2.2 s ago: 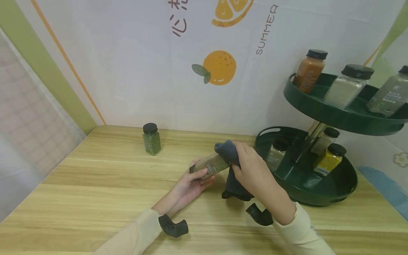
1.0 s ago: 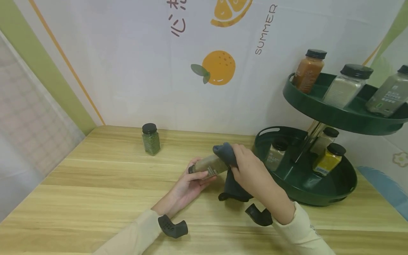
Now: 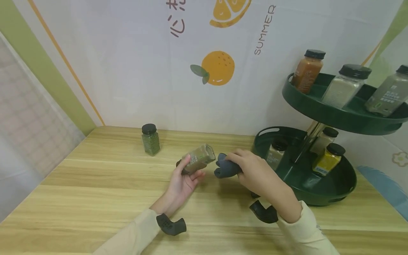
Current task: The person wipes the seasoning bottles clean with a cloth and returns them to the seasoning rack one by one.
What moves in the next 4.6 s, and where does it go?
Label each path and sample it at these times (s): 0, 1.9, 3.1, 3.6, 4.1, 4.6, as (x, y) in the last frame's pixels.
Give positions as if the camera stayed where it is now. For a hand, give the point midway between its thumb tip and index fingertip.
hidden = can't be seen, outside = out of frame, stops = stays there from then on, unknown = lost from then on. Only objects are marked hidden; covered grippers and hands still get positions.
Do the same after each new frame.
brown spice jar with black lid: (198, 159) (211, 157) (271, 140) (276, 150) stops
dark blue cloth: (228, 167) (237, 174) stops
green rotating lower tray of the spice rack: (303, 172) (307, 170) (307, 165) stops
left hand: (189, 157) (207, 148) (260, 135) (267, 148) (269, 148) (265, 145)
right hand: (230, 166) (268, 172) (268, 175) unknown

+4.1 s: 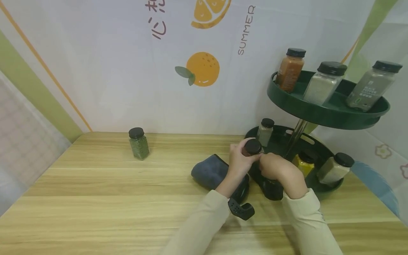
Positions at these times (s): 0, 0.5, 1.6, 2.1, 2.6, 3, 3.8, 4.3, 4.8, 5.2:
brown spice jar with black lid: (252, 149) (254, 148) (262, 154) stops
green herb jar with black lid: (139, 144) (139, 144) (139, 144) (139, 144) (138, 144) (139, 146) (188, 166) (194, 183) (195, 179) (198, 180)
dark blue cloth: (212, 174) (212, 174) (212, 174) (212, 174) (212, 174) (202, 175) (219, 163) (195, 163) (197, 165) (205, 164)
left hand: (256, 147) (253, 144) (253, 144) (175, 123) (131, 142) (136, 145) (192, 164) (204, 179) (203, 173) (201, 179)

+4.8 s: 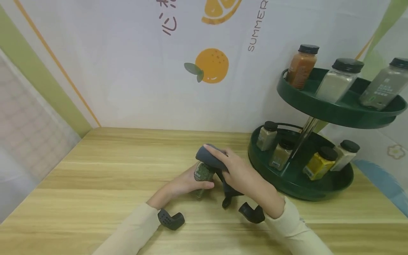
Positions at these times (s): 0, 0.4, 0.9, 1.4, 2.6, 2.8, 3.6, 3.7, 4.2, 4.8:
dark blue cloth: (215, 162) (223, 161) (232, 153) (221, 159) (218, 162) (221, 162) (216, 160) (217, 160) (224, 159) (216, 158)
right hand: (212, 159) (221, 157) (229, 151) (221, 157) (218, 159) (223, 160) (216, 159) (218, 159) (225, 156) (219, 156)

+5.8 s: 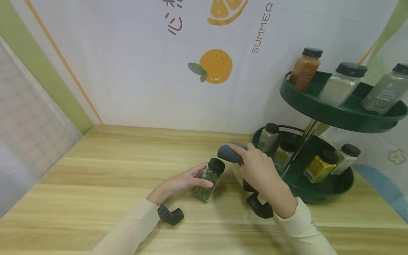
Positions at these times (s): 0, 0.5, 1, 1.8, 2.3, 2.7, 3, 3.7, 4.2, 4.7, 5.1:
dark blue cloth: (232, 155) (223, 162) (230, 155) (235, 160) (225, 164) (235, 163) (231, 152) (227, 161) (233, 153) (224, 165) (236, 162)
right hand: (230, 156) (224, 160) (230, 155) (234, 158) (226, 161) (237, 161) (230, 151) (228, 160) (232, 155) (226, 165) (237, 161)

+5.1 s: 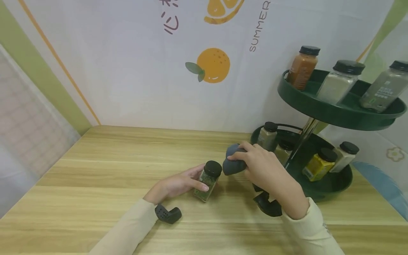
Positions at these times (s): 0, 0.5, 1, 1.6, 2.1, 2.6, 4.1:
green herb jar with black lid: (208, 181) (205, 186) (204, 188) (209, 183) (206, 194) (206, 190) (207, 184)
dark blue cloth: (235, 161) (212, 167) (221, 176) (231, 173) (212, 174) (216, 172) (229, 172)
right hand: (235, 161) (213, 166) (226, 174) (236, 170) (217, 169) (219, 169) (233, 169)

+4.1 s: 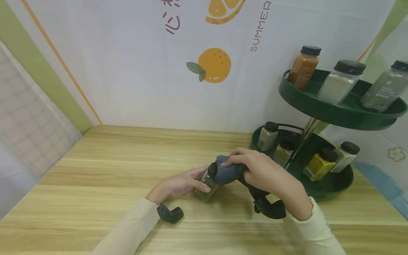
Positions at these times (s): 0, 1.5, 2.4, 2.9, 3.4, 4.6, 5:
green herb jar with black lid: (208, 183) (207, 184) (208, 178) (201, 167) (202, 167) stops
dark blue cloth: (230, 171) (219, 165) (210, 161) (223, 166) (234, 157) (235, 170) (221, 154)
left hand: (210, 179) (210, 175) (203, 167) (196, 162) stops
right hand: (234, 168) (220, 162) (210, 160) (224, 167) (234, 157) (236, 166) (219, 153)

